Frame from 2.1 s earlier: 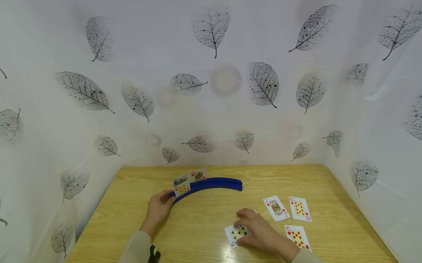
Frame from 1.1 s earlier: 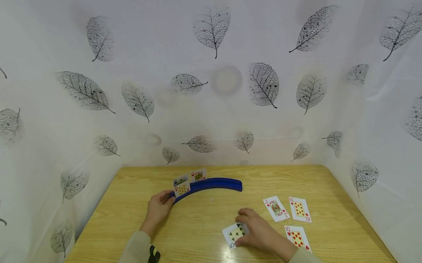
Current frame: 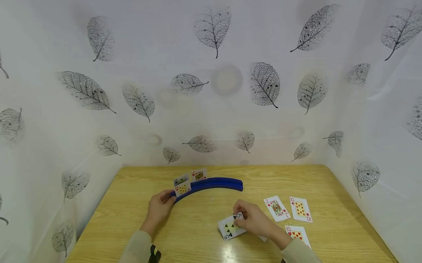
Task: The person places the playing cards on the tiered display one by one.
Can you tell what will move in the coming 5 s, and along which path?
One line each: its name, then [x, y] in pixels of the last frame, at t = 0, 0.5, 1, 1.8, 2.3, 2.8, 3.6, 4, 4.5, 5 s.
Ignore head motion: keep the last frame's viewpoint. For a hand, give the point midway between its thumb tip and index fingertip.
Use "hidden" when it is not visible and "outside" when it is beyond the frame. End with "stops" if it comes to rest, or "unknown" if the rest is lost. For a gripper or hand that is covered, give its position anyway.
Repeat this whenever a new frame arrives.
ten of spades playing card: [232, 226] [225, 209] [219, 193] [205, 184] [201, 182] stops
right hand: [232, 219] [227, 208] [225, 197] [208, 186] [203, 182] [203, 182] [202, 183] [203, 184] [203, 184] [208, 183]

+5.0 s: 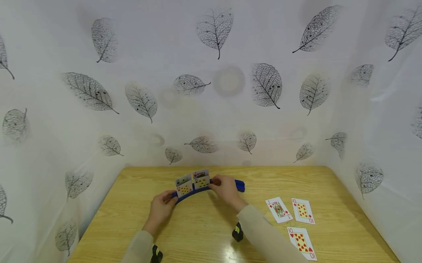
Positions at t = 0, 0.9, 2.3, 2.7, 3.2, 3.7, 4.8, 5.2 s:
black jack playing card: [261, 225] [261, 225] [261, 225] [261, 225] [261, 227] [259, 226] [255, 217] [251, 208]
right hand: [209, 184] [236, 189] [255, 220] [255, 220] [254, 220] [253, 217] [253, 206] [250, 201]

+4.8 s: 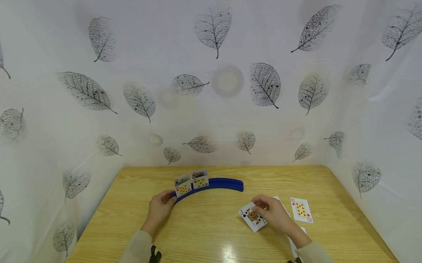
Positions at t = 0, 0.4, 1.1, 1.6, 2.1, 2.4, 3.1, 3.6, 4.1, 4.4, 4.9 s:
black jack playing card: [254, 217] [249, 208] [239, 193] [232, 182] [227, 176] [224, 173] [222, 172] stops
right hand: [251, 206] [248, 200] [241, 186] [236, 177] [231, 172] [229, 170] [225, 168] stops

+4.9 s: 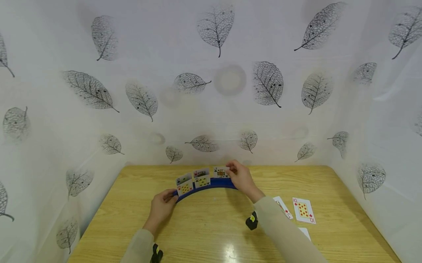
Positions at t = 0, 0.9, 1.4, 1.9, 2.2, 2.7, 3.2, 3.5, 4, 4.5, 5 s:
jack of hearts playing card: [282, 207] [282, 207] [282, 207] [282, 207] [282, 207] [282, 207] [278, 209] [277, 208] [276, 207] [270, 205] [259, 200]
right hand: [226, 169] [250, 175] [266, 184] [275, 195] [275, 198] [276, 203] [276, 203] [276, 202] [276, 200] [275, 196] [265, 195]

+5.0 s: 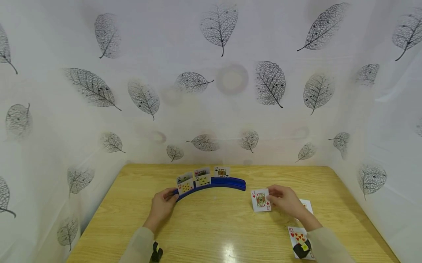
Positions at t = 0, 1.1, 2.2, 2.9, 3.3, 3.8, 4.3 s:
jack of hearts playing card: [261, 199] [243, 187] [225, 180] stops
right hand: [266, 195] [248, 185] [230, 178] [227, 178] stops

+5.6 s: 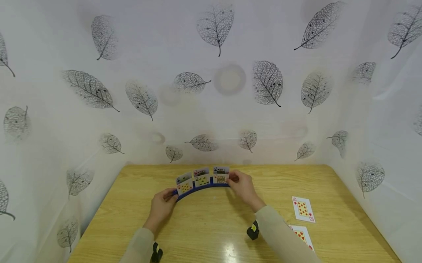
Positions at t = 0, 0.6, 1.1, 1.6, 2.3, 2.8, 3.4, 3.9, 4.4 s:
right hand: [227, 179] [239, 180] [258, 181] [273, 184] [289, 190] [297, 196] [303, 203] stops

